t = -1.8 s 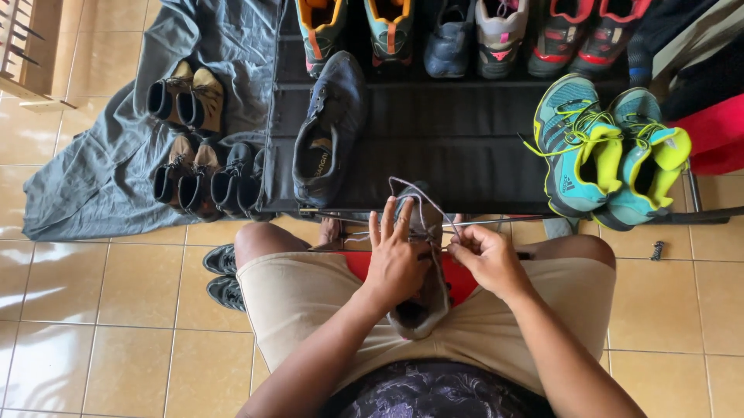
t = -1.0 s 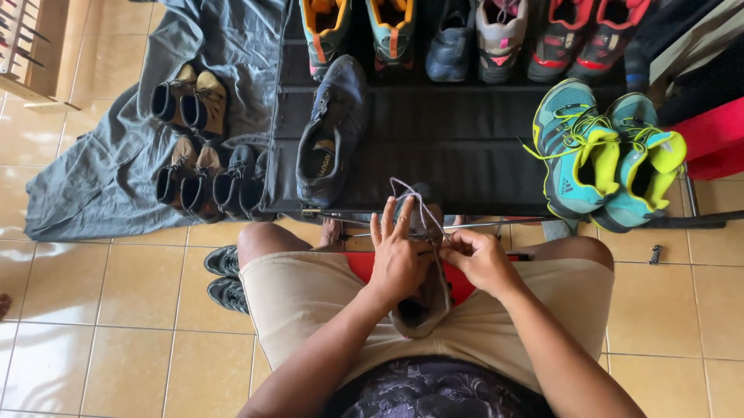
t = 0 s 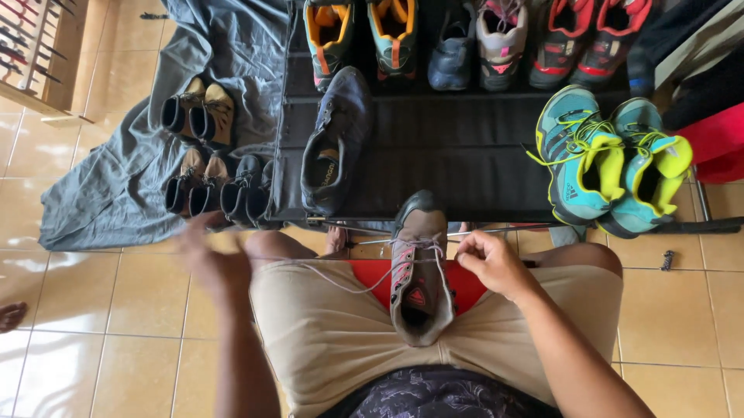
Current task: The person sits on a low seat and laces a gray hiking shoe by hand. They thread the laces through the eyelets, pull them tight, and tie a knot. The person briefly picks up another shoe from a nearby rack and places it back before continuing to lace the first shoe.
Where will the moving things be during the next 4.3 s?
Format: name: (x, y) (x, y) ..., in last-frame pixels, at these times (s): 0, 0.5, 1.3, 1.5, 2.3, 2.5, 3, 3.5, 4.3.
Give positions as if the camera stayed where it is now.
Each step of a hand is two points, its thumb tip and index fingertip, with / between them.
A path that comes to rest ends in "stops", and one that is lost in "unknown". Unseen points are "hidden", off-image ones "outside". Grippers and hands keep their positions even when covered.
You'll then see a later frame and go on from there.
gray hiking shoe: (420, 268) (421, 268) (444, 258) stops
gray shoelace: (416, 255) (421, 240) (444, 234) (445, 234) (458, 238) (436, 236) (426, 233) stops
left hand: (235, 235)/(216, 214) (407, 264)/(398, 261) (420, 237)/(419, 232) (413, 235)/(418, 229) (390, 228)/(390, 210) (454, 234)/(458, 213) (428, 241)/(426, 240) (414, 243)/(411, 242) (417, 244)/(414, 243)
right hand: (461, 258)/(457, 252) (440, 273)/(449, 253) (469, 248)/(476, 243) (469, 247)/(472, 246) (539, 239)/(520, 231) (453, 238)/(438, 225) (430, 240)/(427, 224) (442, 252)/(438, 219) (441, 254)/(434, 213)

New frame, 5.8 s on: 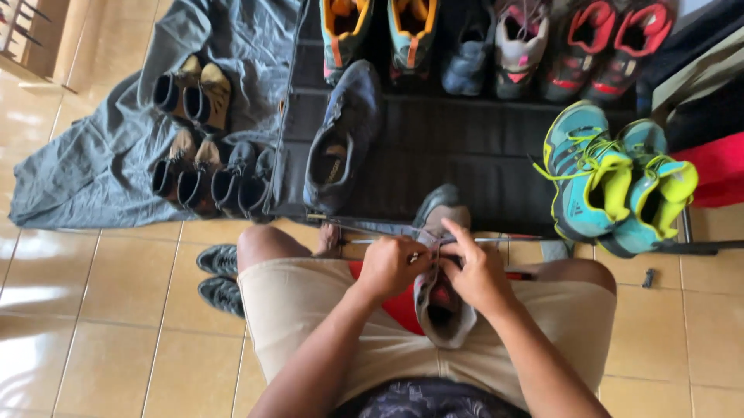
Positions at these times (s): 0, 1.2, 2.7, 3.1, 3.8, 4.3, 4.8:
gray shoelace: (435, 245) (440, 245) (451, 244) (456, 249) (450, 248) (449, 248) (468, 255)
left hand: (429, 258)/(426, 257) (439, 275)/(427, 247) (435, 275)/(423, 216) (433, 275)/(426, 221) (435, 266)/(433, 265) (428, 256)/(432, 245) (480, 273)/(482, 242)
right hand: (441, 261)/(439, 219) (451, 266)/(446, 236) (472, 273)/(471, 268) (538, 279)/(547, 276) (470, 267)/(472, 262) (488, 267)/(476, 252) (491, 261)/(480, 260)

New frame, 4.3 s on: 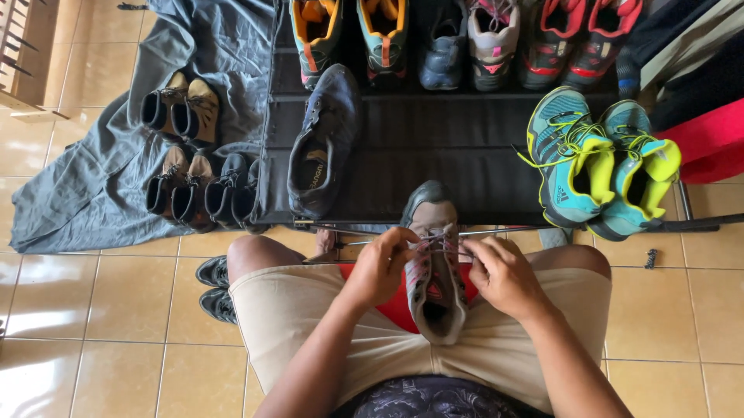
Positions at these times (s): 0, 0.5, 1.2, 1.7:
gray shoelace: (435, 243) (452, 248) (459, 231) (455, 234)
left hand: (414, 252)/(417, 241) (464, 265)/(464, 234) (414, 235)/(409, 216) (437, 273)/(444, 265)
right hand: (476, 258)/(463, 244) (475, 253)/(463, 252) (585, 241)/(576, 234) (476, 252)/(478, 232)

